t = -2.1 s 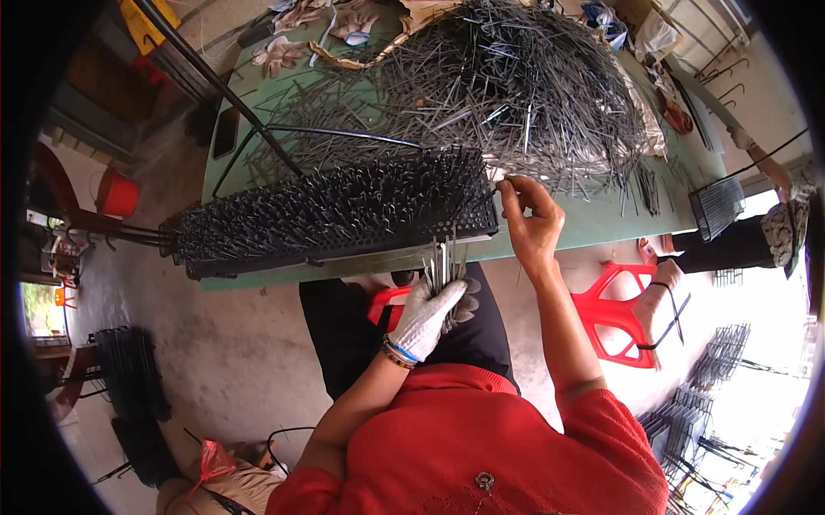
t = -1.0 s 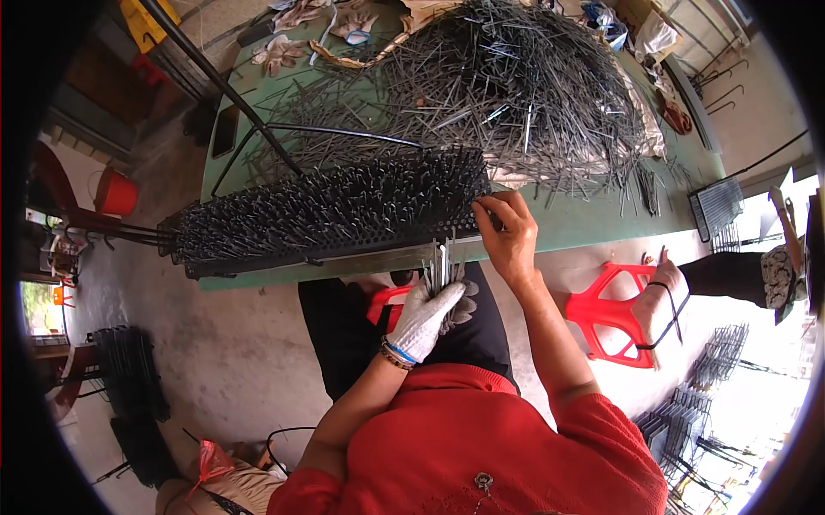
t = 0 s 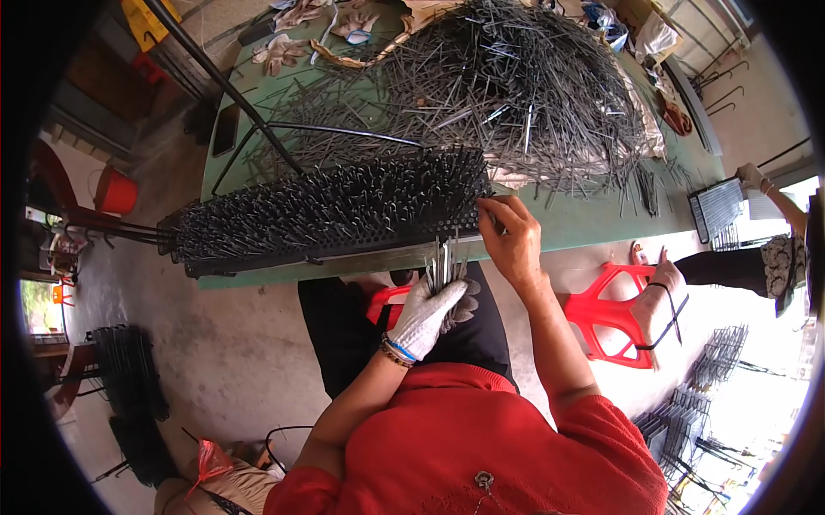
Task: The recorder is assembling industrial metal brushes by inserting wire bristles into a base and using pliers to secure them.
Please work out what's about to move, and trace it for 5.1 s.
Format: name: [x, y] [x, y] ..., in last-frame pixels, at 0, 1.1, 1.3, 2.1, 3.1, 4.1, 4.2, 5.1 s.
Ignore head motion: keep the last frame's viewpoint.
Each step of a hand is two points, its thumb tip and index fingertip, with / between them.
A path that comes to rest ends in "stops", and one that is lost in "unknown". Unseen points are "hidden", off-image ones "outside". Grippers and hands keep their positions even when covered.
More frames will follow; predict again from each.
left hand: [458, 286]/[464, 276] [466, 294]/[472, 285] [463, 292]/[468, 281] [462, 288]/[468, 283] [458, 285]/[466, 277] [463, 286]/[468, 284] [465, 286]/[469, 287] [469, 291]/[473, 296]
right hand: [487, 210]/[485, 198] [507, 181]/[511, 171] [504, 184]/[510, 174] [490, 196]/[492, 187] [485, 212]/[490, 201] [511, 184]/[517, 174] [508, 184]/[513, 175] [496, 199]/[495, 187]

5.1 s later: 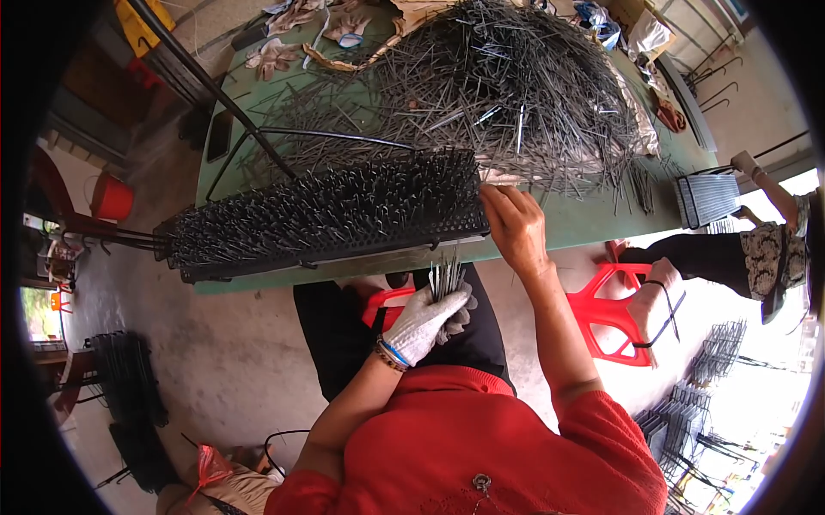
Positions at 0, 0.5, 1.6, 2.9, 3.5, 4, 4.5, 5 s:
bundle of metal bristle strips: [446, 285] [441, 282] [423, 290] stops
left hand: [463, 293]/[468, 297] [454, 288]/[464, 287] [437, 294]/[447, 293] [435, 291]/[443, 293] [437, 293]/[445, 292] [433, 290]/[443, 291] [434, 294]/[445, 292] [431, 292]/[444, 286]
right hand: [489, 201]/[487, 189] [484, 211]/[488, 200] [442, 192]/[445, 181] [428, 205]/[428, 193] [427, 208]/[425, 195] [443, 192]/[439, 177] [444, 206]/[440, 192] [431, 254]/[436, 250]

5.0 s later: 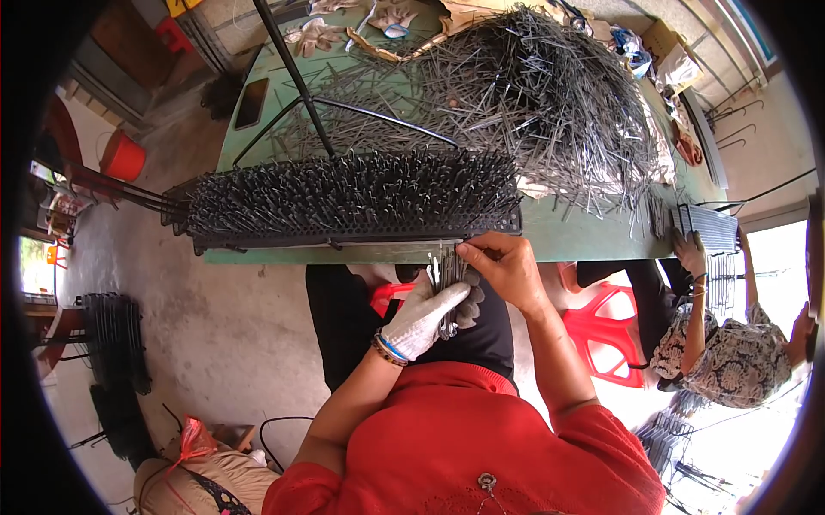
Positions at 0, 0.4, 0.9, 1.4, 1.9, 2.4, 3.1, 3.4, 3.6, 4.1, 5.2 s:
thin metal bristle strip: hidden hidden hidden hidden hidden [472, 246] [468, 194] hidden hidden hidden hidden
right hand: [465, 248]/[468, 245] [495, 204]/[495, 205] [490, 187]/[495, 184] [478, 203]/[481, 196] [477, 216]/[481, 207] [483, 223]/[479, 227] [472, 199]/[474, 190] [458, 210]/[457, 202] [457, 215]/[459, 204] [456, 250]/[461, 248] [478, 194]/[485, 190]

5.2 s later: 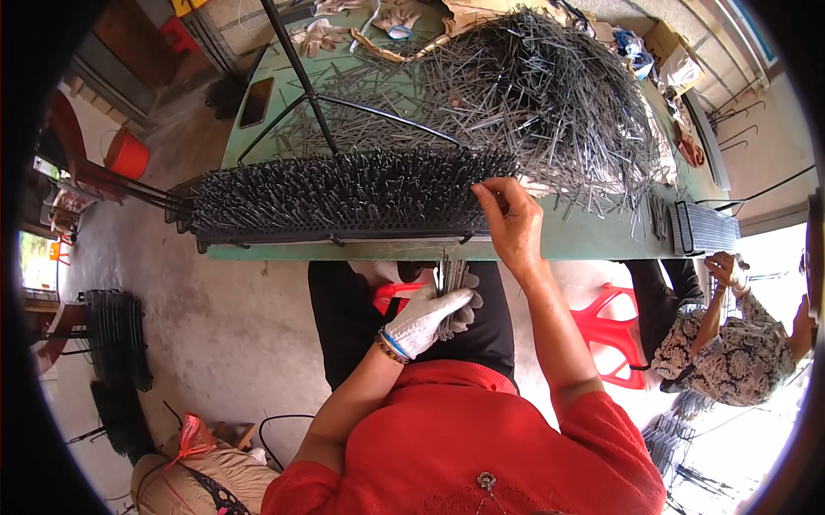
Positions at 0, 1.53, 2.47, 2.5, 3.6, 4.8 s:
left hand: [465, 293]/[472, 285] [468, 298]/[477, 289] [464, 294]/[475, 289] [464, 294]/[475, 289] [473, 294]/[483, 290] [445, 268]/[461, 273]
right hand: [478, 191]/[485, 187] [496, 181]/[501, 175] [477, 194]/[483, 192] [477, 194]/[482, 192] [464, 251]/[469, 251] [494, 187]/[495, 193]

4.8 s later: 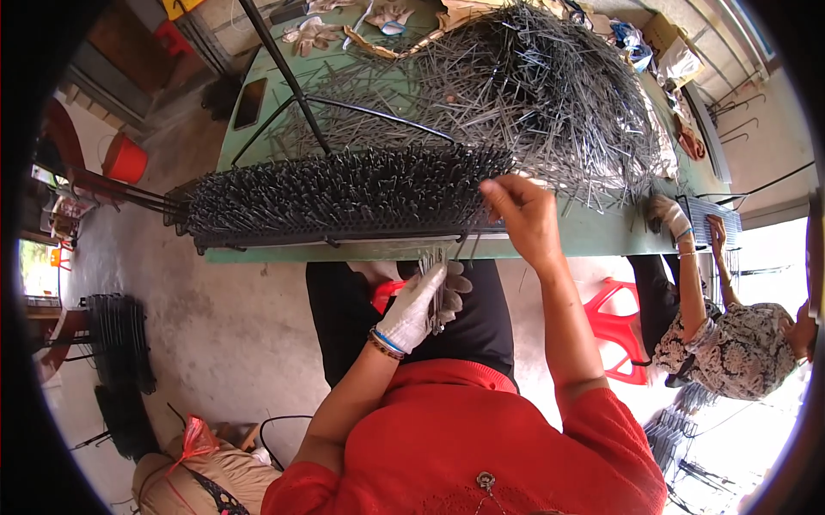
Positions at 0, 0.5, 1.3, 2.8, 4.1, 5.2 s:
bundle of metal bristle strips: [434, 281] [439, 278] [439, 280] [461, 280] stops
left hand: [441, 268]/[458, 272] [454, 279]/[459, 283] [457, 283]/[460, 286] [478, 289]/[483, 286] [474, 293]/[479, 290] [469, 289]/[480, 286]
right hand: [489, 184]/[491, 191] [493, 191]/[496, 186] [474, 190]/[481, 182] [486, 244]/[488, 224] [504, 191]/[506, 184] [485, 203]/[484, 190]

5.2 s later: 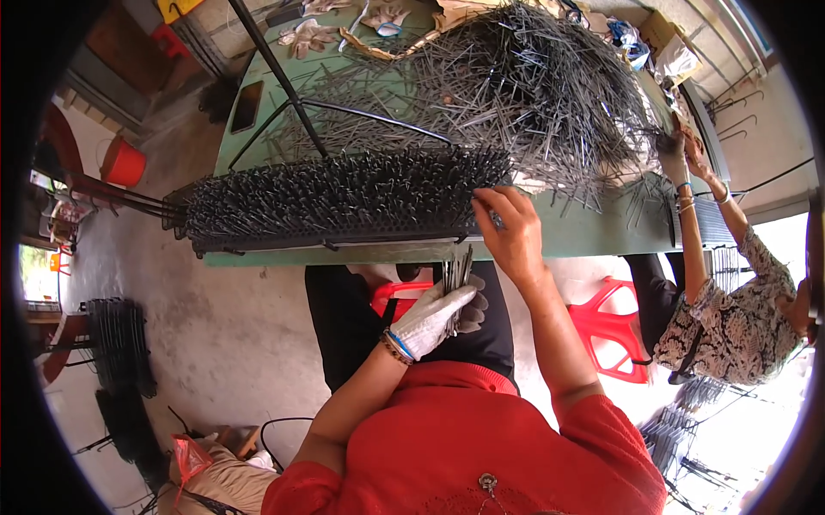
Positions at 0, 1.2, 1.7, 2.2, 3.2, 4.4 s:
bundle of metal bristle strips: [455, 281] [449, 268] [442, 267] [451, 271] [452, 275] [456, 275]
thin metal bristle strip: hidden [479, 249] [477, 251] [509, 201] [506, 199] hidden
left hand: [468, 291]/[478, 288] [466, 278]/[475, 274] [453, 274]/[465, 271] [464, 284]/[472, 283] stops
right hand: [483, 205]/[482, 193] [497, 225]/[492, 228] [494, 233]/[491, 236] [522, 194]/[520, 192] [518, 195]/[521, 192] [497, 205]/[499, 198]

